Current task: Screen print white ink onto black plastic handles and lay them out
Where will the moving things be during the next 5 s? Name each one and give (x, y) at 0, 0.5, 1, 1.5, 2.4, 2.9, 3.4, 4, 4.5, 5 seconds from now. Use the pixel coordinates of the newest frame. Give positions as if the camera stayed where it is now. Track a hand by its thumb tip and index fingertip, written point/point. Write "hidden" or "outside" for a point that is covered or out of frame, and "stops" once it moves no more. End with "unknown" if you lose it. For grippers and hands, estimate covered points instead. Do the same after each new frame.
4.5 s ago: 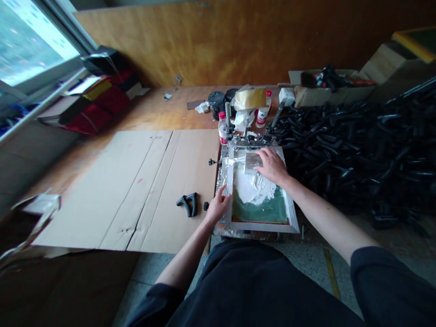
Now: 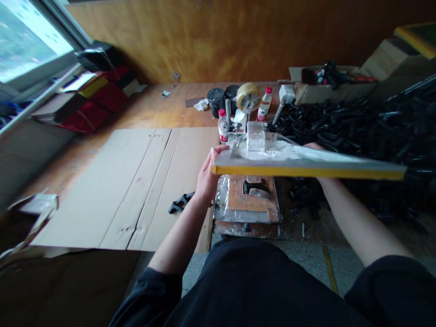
aluminium screen printing frame: (286, 158) (297, 135) (297, 135) (303, 135) (260, 186) (261, 186) (284, 164) (294, 134) stops
ink-covered squeegee: (255, 137) (255, 137) (255, 137) (255, 137) (252, 184) (251, 196) (256, 124) stops
black plastic handle: (254, 186) (232, 198) (173, 213) (172, 213) (172, 213) (172, 213) (172, 213) (172, 213) (172, 213) (170, 207)
black plastic handle: hidden hidden hidden (250, 188) hidden hidden (252, 190) (218, 203) (168, 220) (164, 217)
left hand: (214, 148)/(228, 150) (234, 196)/(240, 203) (179, 211)/(182, 222) (213, 136)/(226, 141) (231, 196)/(228, 188) (231, 195)/(228, 187) (213, 152)/(228, 154) (222, 202)/(229, 207) (176, 216)/(182, 223) (195, 212)/(183, 206)

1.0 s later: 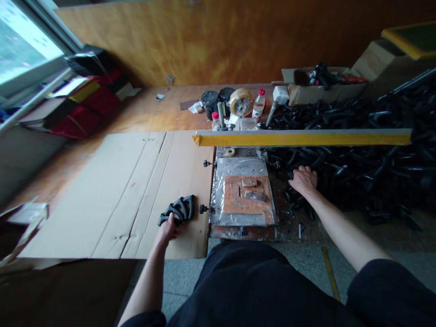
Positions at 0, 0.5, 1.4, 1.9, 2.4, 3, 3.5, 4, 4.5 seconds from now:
aluminium screen printing frame: (292, 138) (293, 137) (255, 188) (256, 188) (275, 166) (284, 136) stops
ink-covered squeegee: (248, 124) (248, 124) (246, 187) (245, 199) (249, 126) stops
black plastic handle: (190, 204) (190, 204) (190, 204) (190, 204) (190, 204) (190, 204) (190, 204) (184, 205) (181, 199)
black plastic handle: (183, 207) (183, 207) (183, 207) (183, 207) (183, 207) (183, 207) (183, 207) (177, 206) (176, 200)
black plastic handle: (175, 212) (175, 212) (175, 212) (175, 212) (175, 212) (175, 212) (175, 212) (169, 209) (168, 202)
black plastic handle: (168, 219) (164, 220) (164, 220) (164, 220) (164, 220) (164, 220) (164, 220) (162, 214) (160, 208)
black plastic handle: hidden (243, 191) hidden hidden (244, 194) (212, 208) (162, 227) (157, 224) (156, 220)
left hand: (174, 216)/(178, 228) (202, 140)/(217, 145) (226, 199)/(223, 191) (226, 198)/(223, 190) (203, 157)/(220, 158) (216, 206)/(224, 211) (171, 222)/(178, 228) (190, 217)/(178, 212) (193, 212)/(182, 211)
right hand: (290, 180)/(293, 177) (252, 192)/(243, 189) (250, 188)/(247, 189) (250, 198)/(245, 197) unknown

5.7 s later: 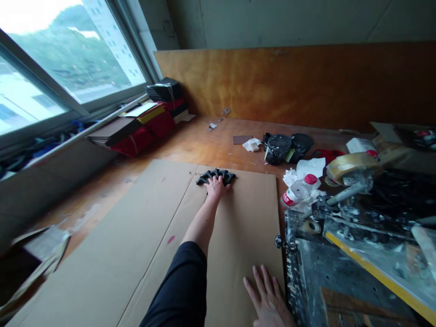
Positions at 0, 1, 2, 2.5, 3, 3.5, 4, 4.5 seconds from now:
aluminium screen printing frame: (385, 254) (385, 254) outside outside outside hidden hidden hidden
ink-covered squeegee: (424, 247) (424, 247) (424, 247) outside outside outside stops
black plastic handle: (230, 177) (243, 189) stops
black plastic handle: (224, 175) (233, 186) stops
black plastic handle: (217, 174) (226, 186) stops
black plastic handle: (210, 175) (218, 186) stops
black plastic handle: (202, 180) (212, 191) stops
left hand: (229, 184)/(221, 178) (236, 276)/(227, 261) outside outside outside unknown
right hand: (262, 324)/(242, 279) outside outside outside outside outside outside outside

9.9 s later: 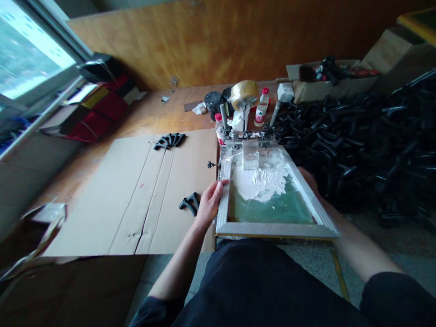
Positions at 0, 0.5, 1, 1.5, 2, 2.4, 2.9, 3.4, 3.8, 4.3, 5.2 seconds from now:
aluminium screen printing frame: (269, 188) (261, 189) (260, 190) (284, 161) (293, 144) (293, 144) (293, 144) (264, 193) (259, 190) (260, 190) (296, 140)
ink-covered squeegee: (251, 154) (251, 185) (249, 200) (257, 131) (257, 131) (257, 131) (257, 131) (257, 131) (249, 182) (246, 202) (252, 127)
black plastic handle: hidden hidden hidden (253, 192) (230, 199) (181, 212) stops
left hand: (222, 184)/(227, 181) (230, 197)/(227, 188) (231, 196)/(227, 188) (202, 152)/(222, 153) (233, 198)/(239, 204) (187, 208)/(191, 218) (197, 158)/(208, 161) (223, 190)/(227, 185) (230, 198)/(227, 189) (230, 198)/(227, 190) (241, 184)/(249, 188)

